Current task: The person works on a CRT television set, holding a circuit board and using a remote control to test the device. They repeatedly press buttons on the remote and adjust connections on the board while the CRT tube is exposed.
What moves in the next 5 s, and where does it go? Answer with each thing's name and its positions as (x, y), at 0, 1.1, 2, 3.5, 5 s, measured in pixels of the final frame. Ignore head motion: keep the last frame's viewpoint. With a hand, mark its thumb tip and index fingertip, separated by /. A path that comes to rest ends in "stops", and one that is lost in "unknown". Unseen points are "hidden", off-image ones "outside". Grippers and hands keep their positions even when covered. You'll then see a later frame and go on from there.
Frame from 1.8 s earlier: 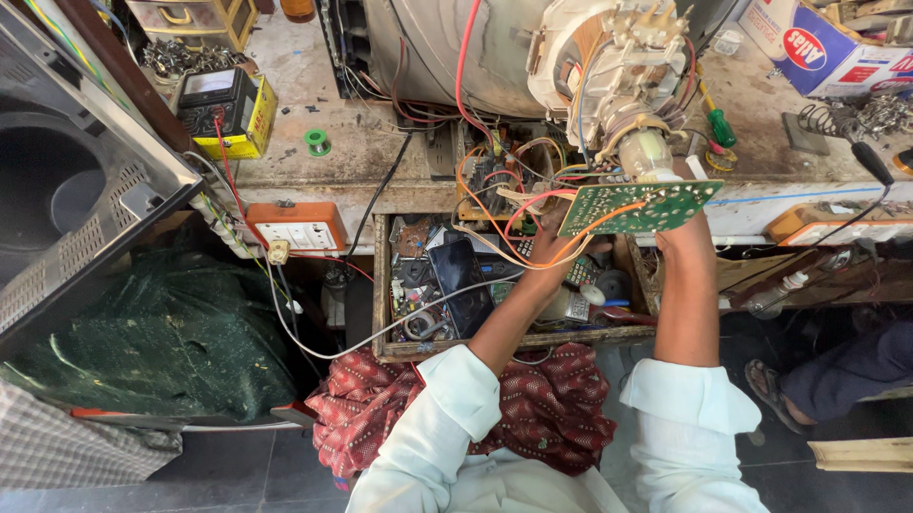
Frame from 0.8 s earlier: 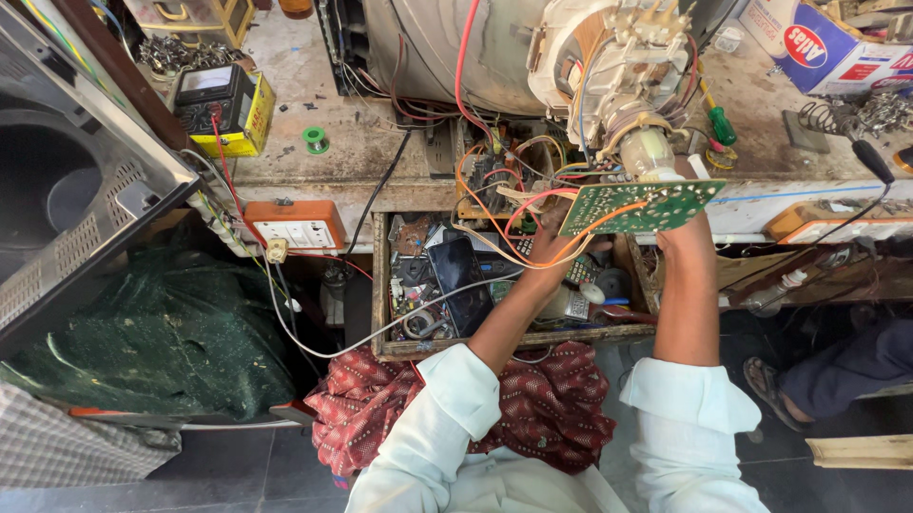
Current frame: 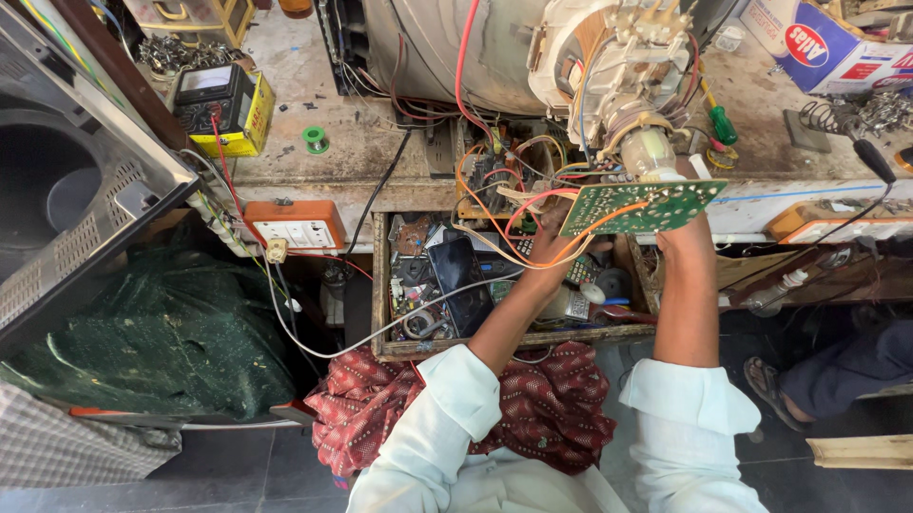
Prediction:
left hand: (587, 215)/(596, 192) (588, 220)/(594, 197) (587, 216)/(597, 195) (585, 214)/(598, 200) (573, 242)/(564, 204)
right hand: (651, 175)/(648, 164) (649, 172)/(647, 158) (650, 174)/(649, 159) (644, 181)/(650, 156) (602, 238)/(606, 213)

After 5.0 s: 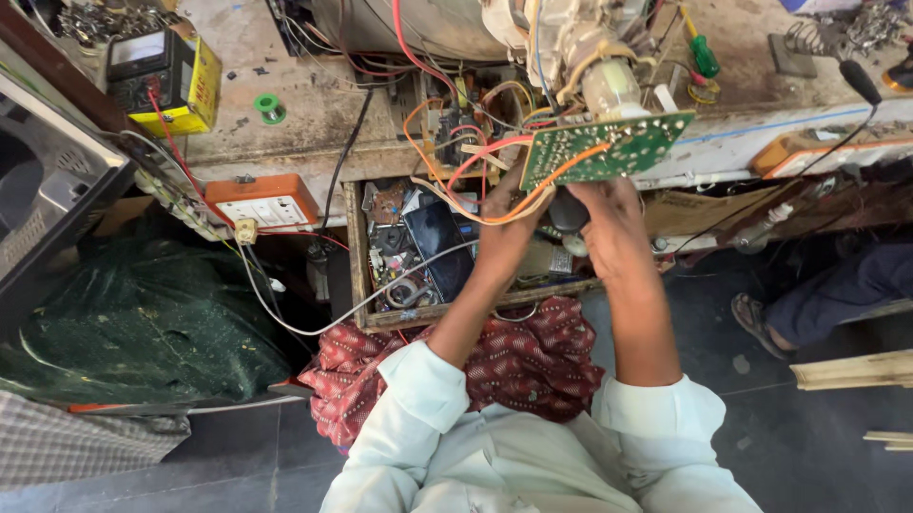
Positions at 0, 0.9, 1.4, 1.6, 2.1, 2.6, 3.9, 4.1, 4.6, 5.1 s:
dark grey remote control with blue buttons: (568, 208) (549, 224) (558, 218) (557, 216) (555, 214) (559, 214) hidden hidden hidden (628, 196)
left hand: (549, 193)/(538, 154) (535, 227)/(522, 196) (545, 232)/(537, 210) (552, 232)/(550, 234) (552, 236)/(548, 233) (561, 235)/(552, 237) (569, 187)/(579, 197) (564, 182)/(576, 183) (570, 188)/(582, 192) (607, 218)/(603, 198)
right hand: (579, 186)/(582, 160) (571, 215)/(573, 179) (580, 197)/(588, 172) (584, 187)/(583, 160) (600, 153)/(575, 141) (587, 150)/(566, 138) (573, 51)/(562, 54) (568, 52)/(558, 54) (600, 78)/(585, 78) (630, 122)/(597, 143)

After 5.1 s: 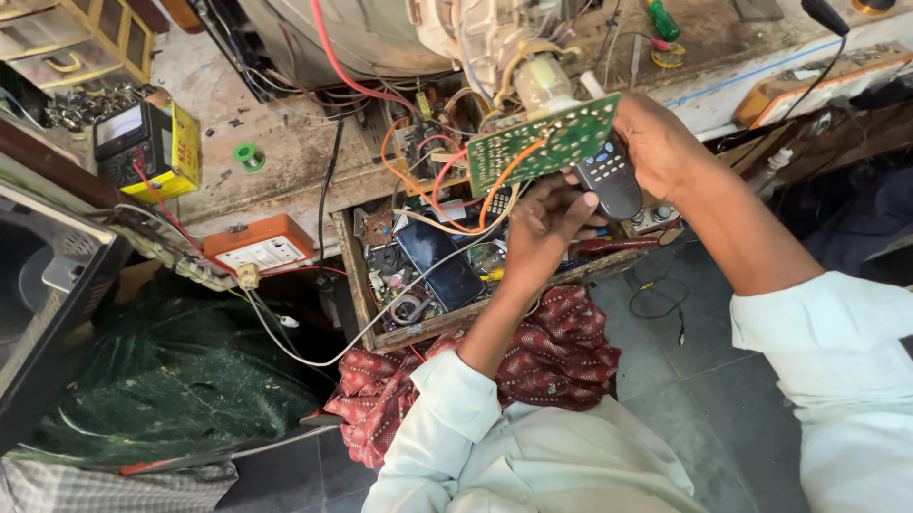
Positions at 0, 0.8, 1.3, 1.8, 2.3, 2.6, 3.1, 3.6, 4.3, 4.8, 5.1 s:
dark grey remote control with blue buttons: (606, 174) (605, 91) (600, 83) (670, 97) (635, 73) (621, 72) (619, 67) (615, 72) hidden hidden hidden
left hand: (591, 199)/(584, 179) (577, 235)/(578, 225) stops
right hand: (594, 102)/(566, 128) (574, 59)/(564, 71) (557, 49)/(551, 60) (657, 92)/(644, 62) (634, 60)/(606, 38) (601, 49)/(588, 46) (594, 34)/(586, 47) (587, 36)/(574, 51) (607, 23)/(592, 30) outside outside

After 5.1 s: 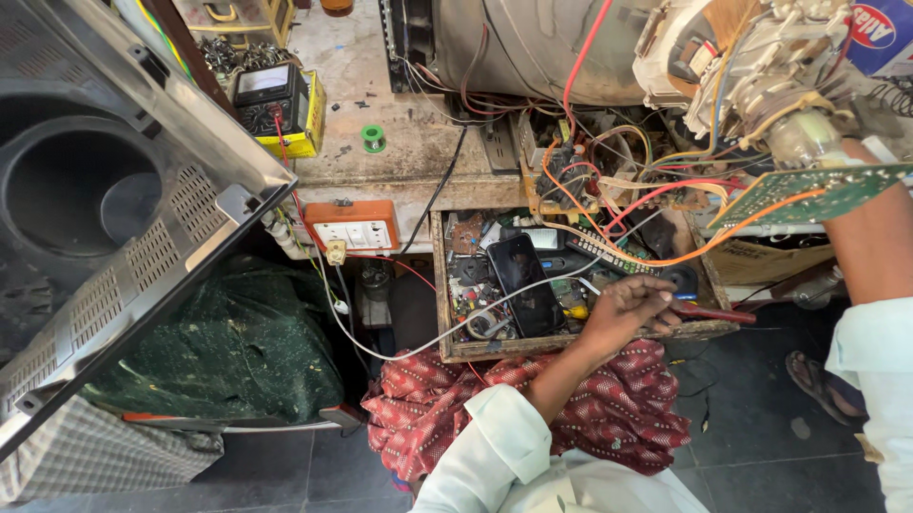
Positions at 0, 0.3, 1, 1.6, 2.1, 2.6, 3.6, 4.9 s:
right hand: (751, 67)/(730, 73) (750, 68)/(729, 73) (756, 76)/(736, 80) (764, 80)/(743, 84) (770, 99)/(750, 102) (773, 104)/(753, 108) (753, 87)/(736, 91) (708, 145)/(712, 141)

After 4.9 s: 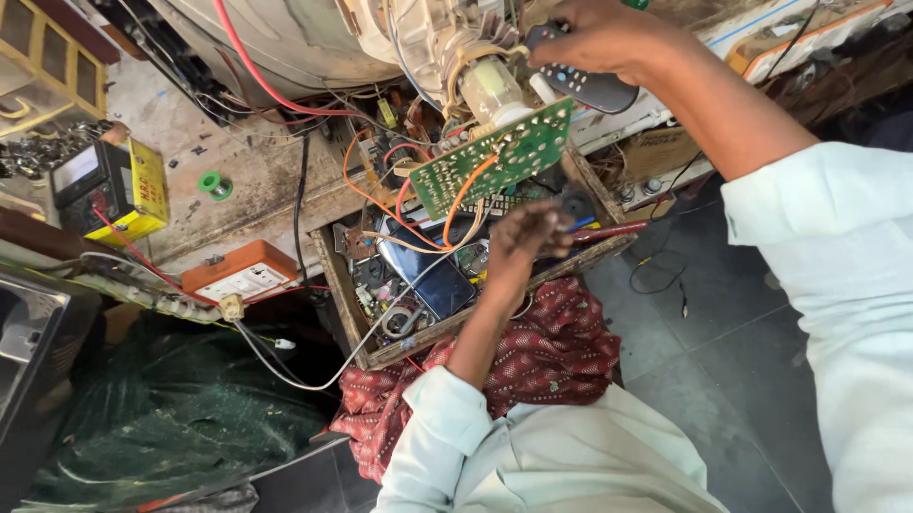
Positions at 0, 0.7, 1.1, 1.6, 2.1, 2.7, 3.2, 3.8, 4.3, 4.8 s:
dark grey remote control with blue buttons: (582, 74) hidden hidden hidden (542, 190) (534, 188) hidden hidden (592, 85) (573, 64)
left hand: (548, 215)/(556, 203) (516, 139)/(521, 126) (502, 143)/(509, 133) (504, 143)/(500, 122) (501, 135)/(513, 125) (501, 131)/(515, 123) (516, 93)/(531, 87) (522, 87)/(535, 84) (525, 110)/(551, 97) (522, 118)/(556, 106)
right hand: (535, 63)/(544, 54) (485, 67)/(492, 42) (519, 113)/(515, 90) (542, 125)/(554, 75) (537, 137)/(530, 113) (521, 140)/(518, 131) (519, 86)/(515, 81) (546, 63)/(540, 57) (547, 40)/(537, 43) (511, 50)/(497, 61)

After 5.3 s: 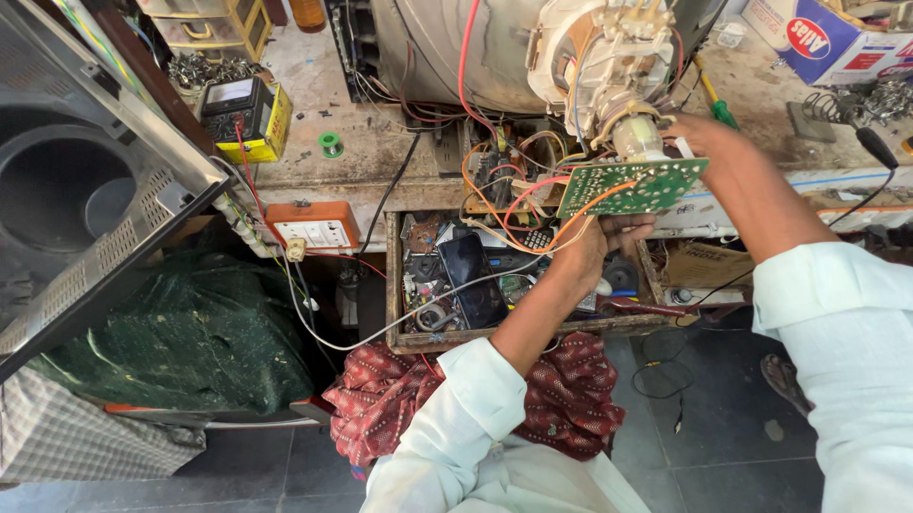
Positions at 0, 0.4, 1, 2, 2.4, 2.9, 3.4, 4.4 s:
dark grey remote control with blue buttons: (668, 187) (672, 208) (650, 218) hidden hidden hidden (653, 218) (642, 230)
left hand: (597, 185)/(632, 190) (602, 192)/(632, 197) (617, 201)/(616, 196) (602, 195)/(589, 181) (607, 192)/(600, 174) (607, 187)/(614, 177) (602, 193)/(604, 182) (618, 206)/(615, 190)
right hand: (623, 131)/(610, 130) (627, 152)/(622, 142) (650, 147)/(630, 149) (640, 152)/(626, 153) (631, 146)/(617, 150) (616, 122)/(599, 126) (653, 143)/(636, 136) (651, 168)/(637, 153)

